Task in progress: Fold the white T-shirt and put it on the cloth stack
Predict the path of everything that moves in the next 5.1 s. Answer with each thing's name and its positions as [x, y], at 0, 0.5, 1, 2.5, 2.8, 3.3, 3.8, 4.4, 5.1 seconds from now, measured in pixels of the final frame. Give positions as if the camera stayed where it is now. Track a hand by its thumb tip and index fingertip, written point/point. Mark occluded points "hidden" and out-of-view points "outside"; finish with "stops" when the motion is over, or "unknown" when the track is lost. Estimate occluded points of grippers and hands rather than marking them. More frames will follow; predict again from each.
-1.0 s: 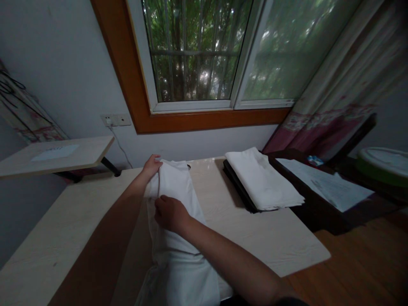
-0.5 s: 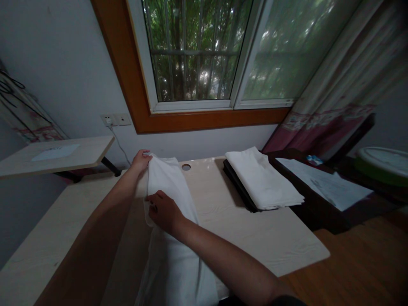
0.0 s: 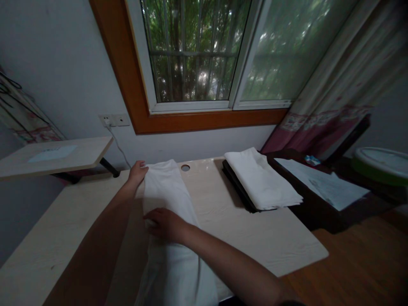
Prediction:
white T-shirt: [173, 248] [174, 231] [177, 228] [177, 235] [176, 238] [175, 238] [174, 231] [173, 234] [174, 222]
right hand: [150, 229]/[144, 219] [179, 203]/[174, 197] [184, 201]/[181, 192] [187, 219]/[184, 202] [201, 234]/[196, 214] [188, 214]/[183, 202] [185, 203]/[180, 192] [196, 274]/[183, 244] [160, 268]/[150, 241]

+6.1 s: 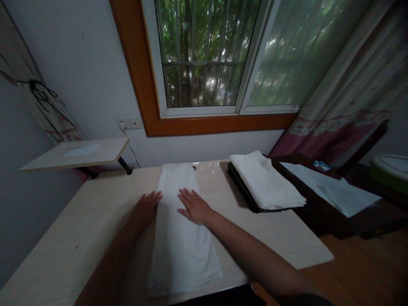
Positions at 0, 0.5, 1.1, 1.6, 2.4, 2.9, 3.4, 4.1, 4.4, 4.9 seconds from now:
white T-shirt: [182, 225] [182, 226] [182, 225] [183, 234] [186, 231] stops
left hand: [153, 206]/[163, 197] [152, 207]/[162, 198] [156, 208]/[161, 208] unknown
right hand: [179, 212]/[178, 196] [200, 220]/[197, 203] [191, 204]/[191, 201] [197, 230]/[205, 235] [183, 187]/[184, 178] [194, 185]/[196, 177] [195, 185]/[196, 176] [197, 185]/[196, 177] [178, 184]/[175, 176] [185, 175]/[187, 168]

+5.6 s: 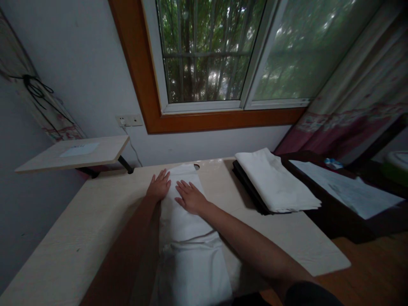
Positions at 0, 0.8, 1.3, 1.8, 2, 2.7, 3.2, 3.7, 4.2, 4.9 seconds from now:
left hand: [170, 181]/[170, 173] [163, 178]/[166, 172] [191, 207]/[192, 193] [163, 201]/[164, 190] [158, 203]/[162, 192] [162, 207]/[167, 198] [168, 194]/[170, 187] [173, 207]/[174, 195] [167, 212]/[167, 200] [166, 213]/[167, 201]
right hand: [177, 198]/[176, 186] [202, 195]/[200, 183] [200, 201]/[196, 189] [201, 202]/[197, 189] [202, 202]/[198, 190] [204, 204]/[198, 197] [200, 190]/[195, 183] [187, 205]/[188, 191] [205, 200]/[205, 190] [211, 215]/[207, 202]

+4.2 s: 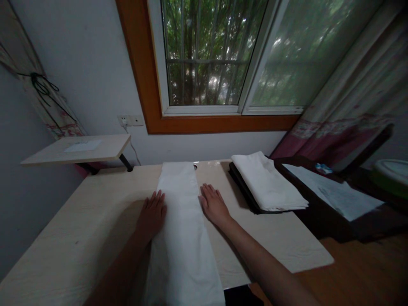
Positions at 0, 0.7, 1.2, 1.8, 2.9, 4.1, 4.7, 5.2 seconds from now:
white T-shirt: [182, 229] [181, 230] [180, 231] [178, 229] [183, 217] [176, 206] [179, 219] [180, 219]
left hand: [164, 207]/[164, 196] [163, 209]/[165, 198] [162, 211]/[165, 201] [155, 215]/[166, 211] [162, 238]/[167, 239] [155, 206]/[151, 197] [160, 224]/[158, 199] [161, 208]/[166, 204]
right hand: [201, 197]/[201, 188] [206, 211]/[203, 199] [208, 250]/[197, 230] [200, 236]/[193, 238] [201, 206]/[198, 207] [195, 197]/[197, 186] [201, 219]/[197, 195] [192, 196]/[191, 195]

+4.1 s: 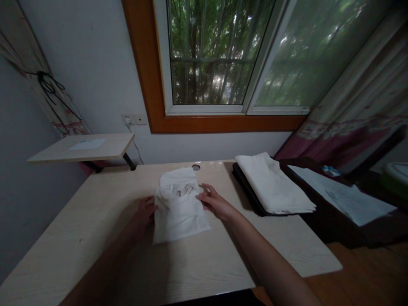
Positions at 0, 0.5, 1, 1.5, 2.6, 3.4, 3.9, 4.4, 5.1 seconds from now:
white T-shirt: [180, 207] [183, 220] [183, 219] [183, 213] [183, 209] [183, 209] [183, 210] [183, 204] [183, 206]
left hand: [158, 206]/[154, 196] [164, 224]/[161, 199] [164, 208]/[169, 204] [163, 181]/[161, 180] [164, 182]/[159, 174] [164, 208]/[161, 193] [160, 185]/[158, 181] [159, 175]/[157, 170] [174, 185]/[175, 177]
right hand: [199, 197]/[201, 187] [204, 220]/[201, 195] [196, 197]/[194, 195] [199, 177]/[199, 175] [194, 182]/[194, 173] [203, 189]/[201, 180] [197, 179]/[197, 175] [198, 171]/[197, 170] [189, 180]/[185, 172]

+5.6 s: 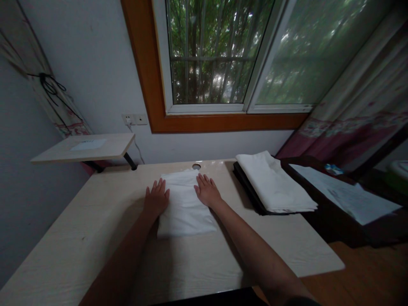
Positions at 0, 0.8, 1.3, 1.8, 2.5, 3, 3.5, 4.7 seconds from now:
white T-shirt: [184, 205] [184, 204] [192, 209] [187, 208] [188, 209] [189, 209] [187, 209] [186, 207]
left hand: [167, 191]/[166, 182] [161, 204]/[167, 200] [186, 235]/[191, 232] [164, 196]/[161, 191] [159, 196]/[158, 197] [156, 199]/[155, 201] [159, 187]/[158, 186] [178, 196]/[178, 187]
right hand: [196, 187]/[196, 178] [206, 214]/[202, 199] [213, 189]/[209, 183] [198, 201]/[197, 189] [207, 209]/[207, 196] [214, 200]/[213, 187] [207, 197]/[204, 185] [191, 197]/[193, 186]

